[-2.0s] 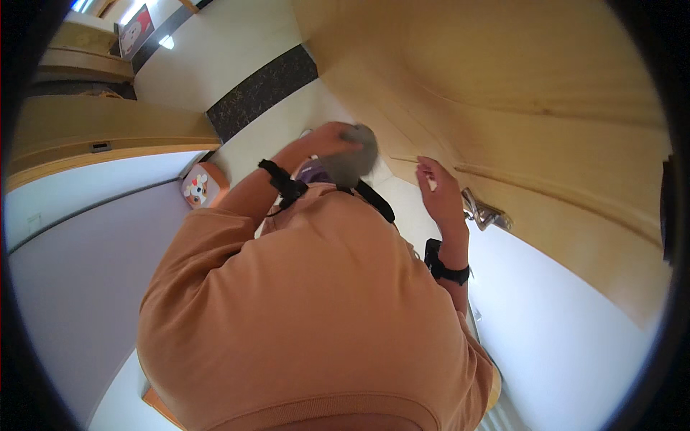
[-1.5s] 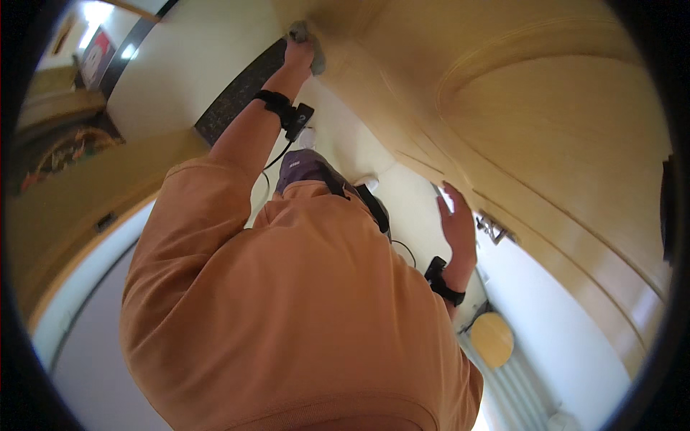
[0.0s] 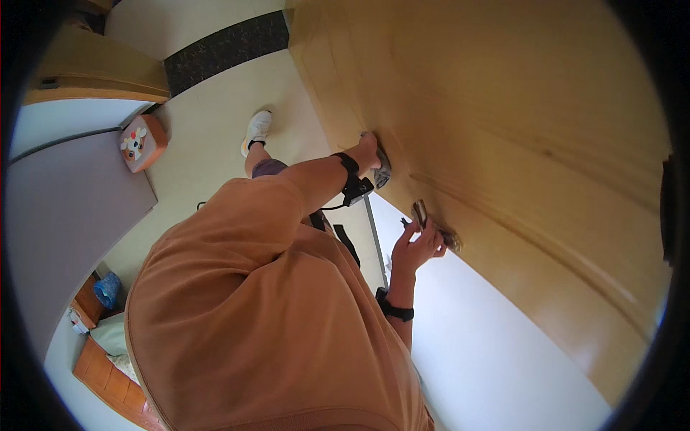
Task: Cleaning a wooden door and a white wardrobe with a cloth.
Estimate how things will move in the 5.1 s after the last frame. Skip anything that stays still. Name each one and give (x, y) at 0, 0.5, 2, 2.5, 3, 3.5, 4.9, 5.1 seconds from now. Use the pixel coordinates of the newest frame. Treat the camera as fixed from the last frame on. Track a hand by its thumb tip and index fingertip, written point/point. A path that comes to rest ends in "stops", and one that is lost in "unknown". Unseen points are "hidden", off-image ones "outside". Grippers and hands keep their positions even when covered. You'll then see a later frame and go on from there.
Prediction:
gray-green cloth: (379, 164) (285, 45) (281, 207) (240, 295) (281, 310) (268, 287) outside hidden
wooden door: (485, 124) (478, 104) (545, 144) (439, 113) (244, 100) (244, 100) hidden hidden
left hand: (372, 132)/(384, 135) (321, 42)/(328, 40) (256, 195)/(272, 179) (213, 313)/(219, 282) (258, 321)/(260, 303) (243, 293)/(252, 274) unknown
right hand: (415, 221)/(428, 215) (415, 237)/(421, 230) (369, 232)/(395, 204) (288, 223)/(297, 197) (246, 278)/(241, 268) (293, 198)/(277, 178) outside unknown

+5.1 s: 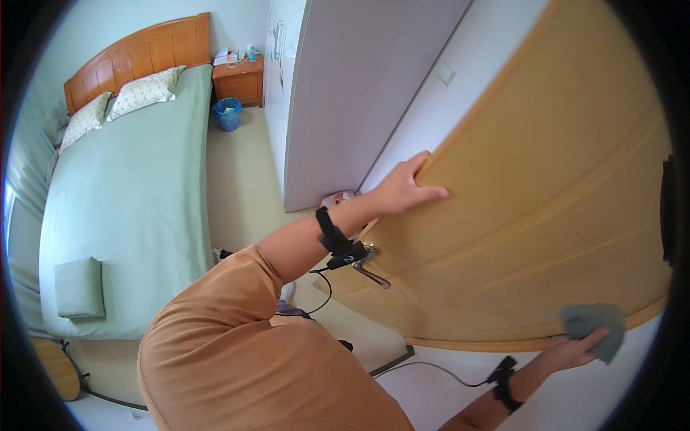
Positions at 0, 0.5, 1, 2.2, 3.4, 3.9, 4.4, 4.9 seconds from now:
gray-green cloth: (594, 328) hidden (646, 105) hidden hidden hidden hidden (571, 63)
wooden door: (528, 221) (564, 221) (563, 249) (539, 202) (531, 210) (526, 211) (538, 210) (527, 204)
left hand: (444, 193)/(439, 166) (474, 188)/(467, 170) (471, 190)/(472, 173) (436, 138)/(433, 126) (472, 148)/(470, 142) (408, 108)/(413, 110) (427, 116)/(426, 110) (450, 145)/(452, 137)

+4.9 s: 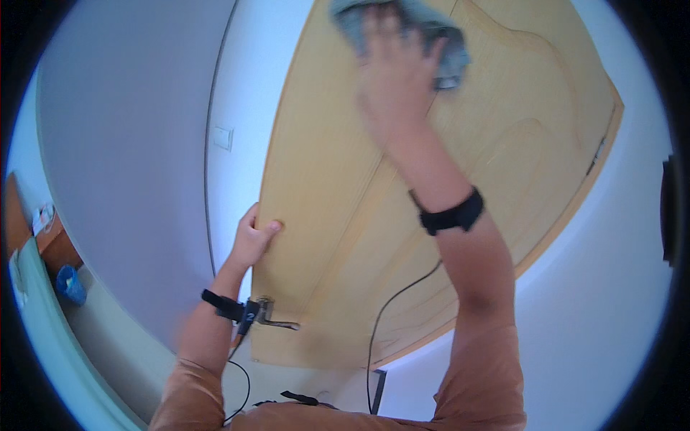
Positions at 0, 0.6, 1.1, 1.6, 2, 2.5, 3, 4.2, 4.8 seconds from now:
gray-green cloth: (404, 38) (456, 93) (566, 180) (575, 164) (507, 95) (321, 162) (512, 122) (496, 65) (364, 259)
wooden door: (394, 210) (400, 224) (364, 218) (391, 212) (395, 201) (403, 219) (401, 221) (404, 216) (401, 248)
left hand: (280, 219)/(275, 203) (269, 214)/(266, 202) (186, 199)/(194, 191) (208, 207)/(213, 198) (262, 209)/(255, 199) (296, 221)/(287, 210) (253, 206)/(247, 197) (258, 199)/(267, 201) (302, 204)/(297, 211)
right hand: (366, 57)/(374, 14) (451, 120)/(435, 98) (557, 194)/(565, 177) (567, 158)/(574, 151) (478, 85)/(501, 65) (306, 191)/(288, 158) (504, 139)/(508, 111) (464, 66)/(476, 33) (342, 274)/(347, 253)

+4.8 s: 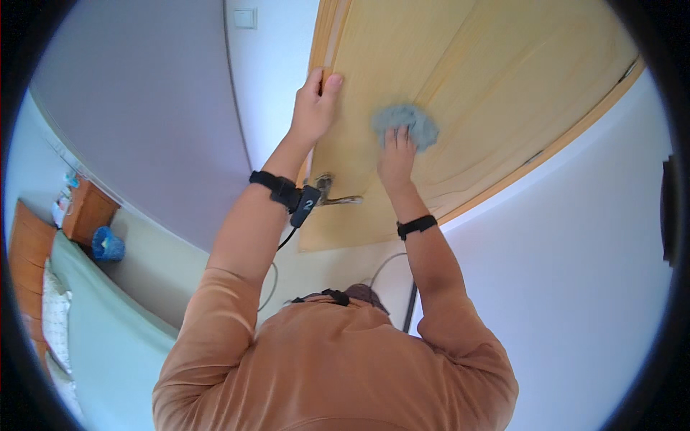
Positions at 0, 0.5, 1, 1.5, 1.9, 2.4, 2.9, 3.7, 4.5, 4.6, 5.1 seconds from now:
gray-green cloth: (405, 126) (413, 153) (408, 32) (375, 144) (371, 150) (365, 160) (434, 144) (560, 112) (400, 190) (394, 188) (508, 72)
wooden door: (447, 113) (451, 115) (426, 117) (443, 113) (410, 99) (419, 104) (447, 104) (422, 135) (405, 124) (407, 122) (405, 114)
left hand: (338, 73)/(331, 82) (333, 79)/(332, 85) (288, 82)/(335, 98) (301, 87)/(319, 92) (242, 90)/(258, 80) (226, 86)/(237, 78) (260, 91)/(278, 80) (231, 83)/(230, 73) (217, 89)/(219, 79) (218, 93)/(225, 80) (238, 103)/(255, 91)
right hand: (384, 143)/(387, 121) (427, 148)/(427, 137) (364, 43)/(354, 14) (378, 161)/(361, 151) unknown

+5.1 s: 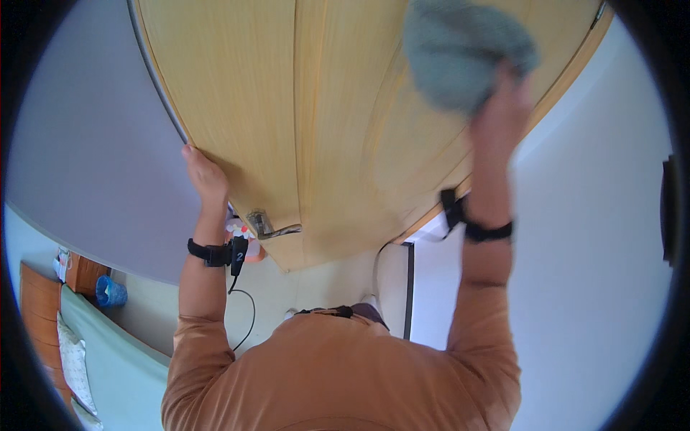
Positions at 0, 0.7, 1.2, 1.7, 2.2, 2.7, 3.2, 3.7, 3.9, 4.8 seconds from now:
gray-green cloth: (466, 54) (407, 77) (406, 181) (573, 22) (549, 96) (425, 212) (618, 56) (529, 103) (455, 180) (473, 159)
wooden door: (361, 124) (364, 135) (377, 99) (368, 102) (378, 116) (373, 82) (370, 81) (345, 122) (348, 119) (349, 97)
left hand: (185, 148)/(201, 131) (139, 152)/(146, 139) (148, 151)/(154, 134) (182, 139)/(188, 123) (155, 137)/(164, 120) (136, 143)/(145, 125) (136, 151)/(144, 133) (133, 152)/(140, 141) (134, 147)/(138, 139) (122, 161)/(127, 146)
right hand: (496, 61)/(500, 50) (396, 94)/(383, 74) (409, 190)/(390, 186) unknown

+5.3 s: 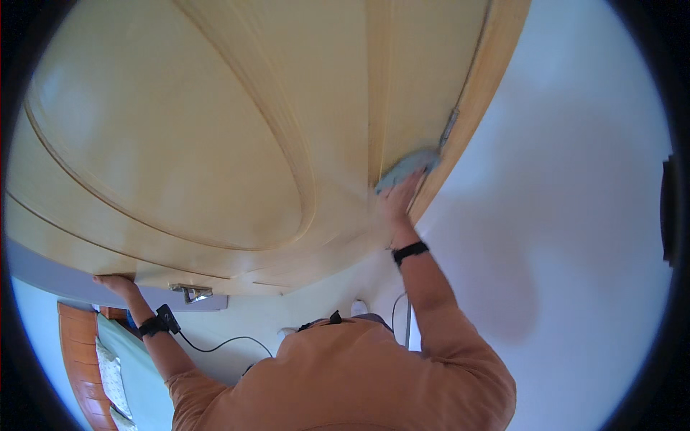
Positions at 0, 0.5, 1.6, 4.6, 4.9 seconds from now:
gray-green cloth: (406, 169) (487, 63) (507, 125) (387, 222) (332, 205)
wooden door: (248, 156) (244, 151) (288, 110) (303, 221) (278, 224)
left hand: (92, 276)/(95, 260) (93, 278)/(95, 264) (107, 262)/(109, 247) (159, 246)/(157, 242) (167, 244)/(170, 233)
right hand: (390, 179)/(413, 164) (501, 66)/(510, 41) (500, 125)/(515, 99) (390, 209)/(384, 204) (315, 201)/(331, 191)

